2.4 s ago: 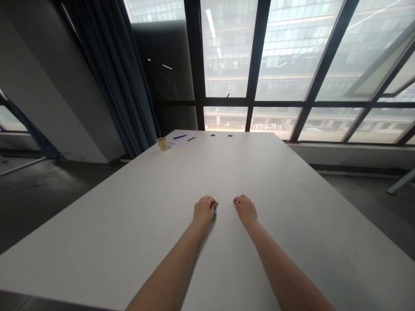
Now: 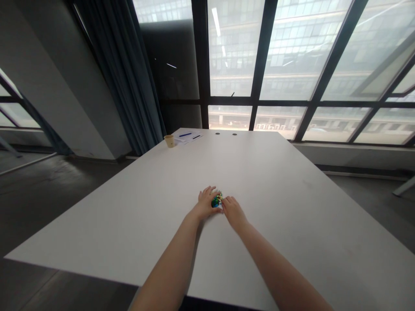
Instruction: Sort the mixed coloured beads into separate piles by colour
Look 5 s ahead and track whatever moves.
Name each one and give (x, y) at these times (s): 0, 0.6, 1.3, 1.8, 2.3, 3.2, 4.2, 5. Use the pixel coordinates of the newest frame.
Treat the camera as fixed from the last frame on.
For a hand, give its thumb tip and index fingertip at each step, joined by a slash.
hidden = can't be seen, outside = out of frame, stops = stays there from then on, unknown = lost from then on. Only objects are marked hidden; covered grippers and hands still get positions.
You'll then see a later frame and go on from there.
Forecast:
pile of mixed coloured beads: (217, 200) (226, 200) stops
green bead: hidden hidden hidden hidden hidden (240, 203) (260, 196) (260, 196)
left hand: (222, 211)/(221, 193) (242, 205)/(245, 203) (241, 204)/(243, 203) (221, 199)/(222, 200) (225, 204)/(227, 206) (240, 203)/(241, 205) (225, 206)/(226, 206) (235, 202)/(232, 199)
right hand: (223, 205)/(221, 205) (246, 203)/(248, 205) (245, 204)/(243, 203) (246, 193)/(245, 194) (254, 200)/(252, 202) (245, 205)/(241, 201) (268, 196)/(265, 192) (253, 199)/(247, 197)

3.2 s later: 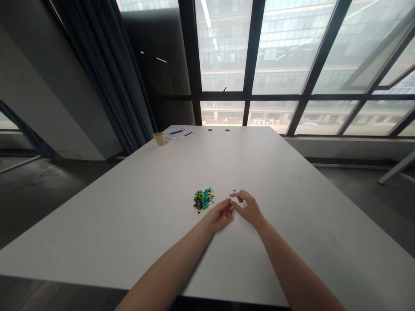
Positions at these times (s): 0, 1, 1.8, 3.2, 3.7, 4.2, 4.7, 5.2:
green bead: (230, 200) (251, 191) stops
pale yellow bead: hidden hidden hidden (227, 200) (267, 193) (266, 193) hidden hidden
left hand: (229, 199)/(230, 201) (215, 203)/(217, 203) (224, 199)/(222, 196) (229, 203)/(224, 199) (215, 196)/(216, 195) (214, 198)/(215, 195) (213, 200)/(215, 195) (223, 198)/(224, 198)
right hand: (234, 201)/(230, 197) (259, 191)/(255, 187) (242, 195)/(237, 193) (229, 201)/(225, 201) (270, 192)/(268, 192) (270, 193)/(266, 191) (265, 190)/(262, 188) (243, 195)/(239, 193)

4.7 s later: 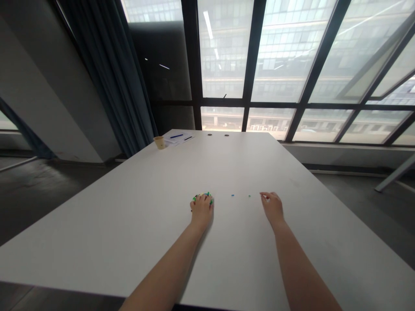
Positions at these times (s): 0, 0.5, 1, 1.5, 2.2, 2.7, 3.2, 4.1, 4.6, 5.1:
green bead: hidden hidden (220, 202) (225, 205) (251, 199) stops
pale yellow bead: hidden hidden hidden hidden hidden hidden hidden (223, 203) (224, 206) (237, 198)
left hand: (211, 204)/(213, 200) (221, 203)/(222, 202) (219, 201)/(218, 199) (222, 205)/(224, 206) (215, 198)/(215, 197) (212, 206)/(215, 207) (210, 208)/(216, 206) (224, 204)/(221, 201) (226, 204)/(223, 205) (224, 208)/(221, 206)
right hand: (263, 196)/(260, 194) (241, 200)/(237, 198) (236, 202)/(231, 201) (227, 208)/(222, 204) (253, 199)/(252, 196) (252, 196)/(250, 196) (248, 198)/(244, 198) (228, 208)/(225, 204) (227, 208)/(224, 206) (240, 200)/(238, 200)

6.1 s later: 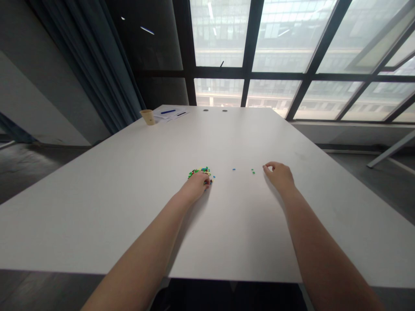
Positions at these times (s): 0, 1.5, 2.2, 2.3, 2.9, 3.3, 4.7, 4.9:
pale yellow bead: hidden (231, 177) (279, 167) (275, 176) stops
left hand: (207, 186)/(211, 188) (228, 181)/(229, 178) (209, 182)/(212, 183) (209, 182)/(212, 183) (210, 182)/(214, 184) (227, 180)/(227, 179) (212, 177)/(215, 176) (209, 180)/(213, 180)
right hand: (265, 166)/(265, 168) (236, 177)/(232, 176) (281, 167)/(279, 166) (278, 167)/(276, 166) (268, 167)/(266, 168) (251, 168)/(249, 169) (240, 178)/(236, 178) (245, 176)/(241, 177)

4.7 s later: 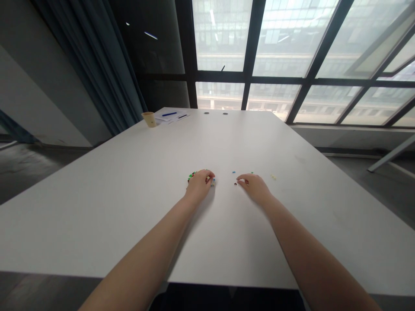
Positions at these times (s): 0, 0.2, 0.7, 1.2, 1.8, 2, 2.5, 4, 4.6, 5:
pale yellow bead: hidden hidden hidden (229, 182) (228, 183) (234, 178) (278, 175) stops
blue bead: hidden hidden hidden hidden hidden hidden hidden (227, 185) (234, 176) (235, 174)
left hand: (211, 179)/(215, 179) (208, 182)/(213, 182) (213, 185)/(214, 184) (231, 185)/(228, 183) (231, 186)/(226, 185) (228, 185)/(226, 180) (216, 181)/(216, 179) (228, 184)/(228, 182) (224, 180)/(224, 179) (210, 177)/(213, 176)
right hand: (239, 181)/(236, 181) (244, 180)/(241, 180) (240, 181)/(238, 183) (237, 180)/(234, 180) (232, 186)/(228, 186) (237, 179)/(234, 179) (280, 176)/(279, 176) (243, 182)/(240, 185) (235, 179)/(232, 178) (238, 174)/(235, 172)

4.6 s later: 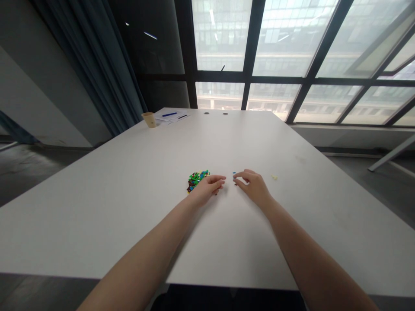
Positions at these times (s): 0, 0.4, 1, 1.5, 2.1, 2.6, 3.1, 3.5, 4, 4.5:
blue bead: hidden hidden hidden (221, 180) (222, 180) (226, 181) (229, 181) (238, 177) (236, 176) (233, 175)
dark brown bead: hidden (216, 193) (216, 193) (216, 193) (216, 193) (216, 193) (216, 193) (216, 193) (216, 193) (220, 184)
left hand: (224, 181)/(225, 180) (211, 178)/(214, 177) (212, 182)/(215, 182) (221, 181)/(223, 182) (222, 182)/(223, 182) (226, 182)/(224, 179) (224, 182)/(225, 180) (216, 180)/(217, 181) (217, 195)/(216, 190) (220, 184)/(222, 184)
right hand: (236, 180)/(233, 179) (239, 175)/(235, 173) (244, 179)/(237, 176) (244, 179)/(237, 172) (242, 182)/(236, 178) (229, 184)/(225, 182) (231, 181)/(229, 180) (241, 177)/(239, 176) (243, 181)/(236, 177) (246, 178)/(238, 174)

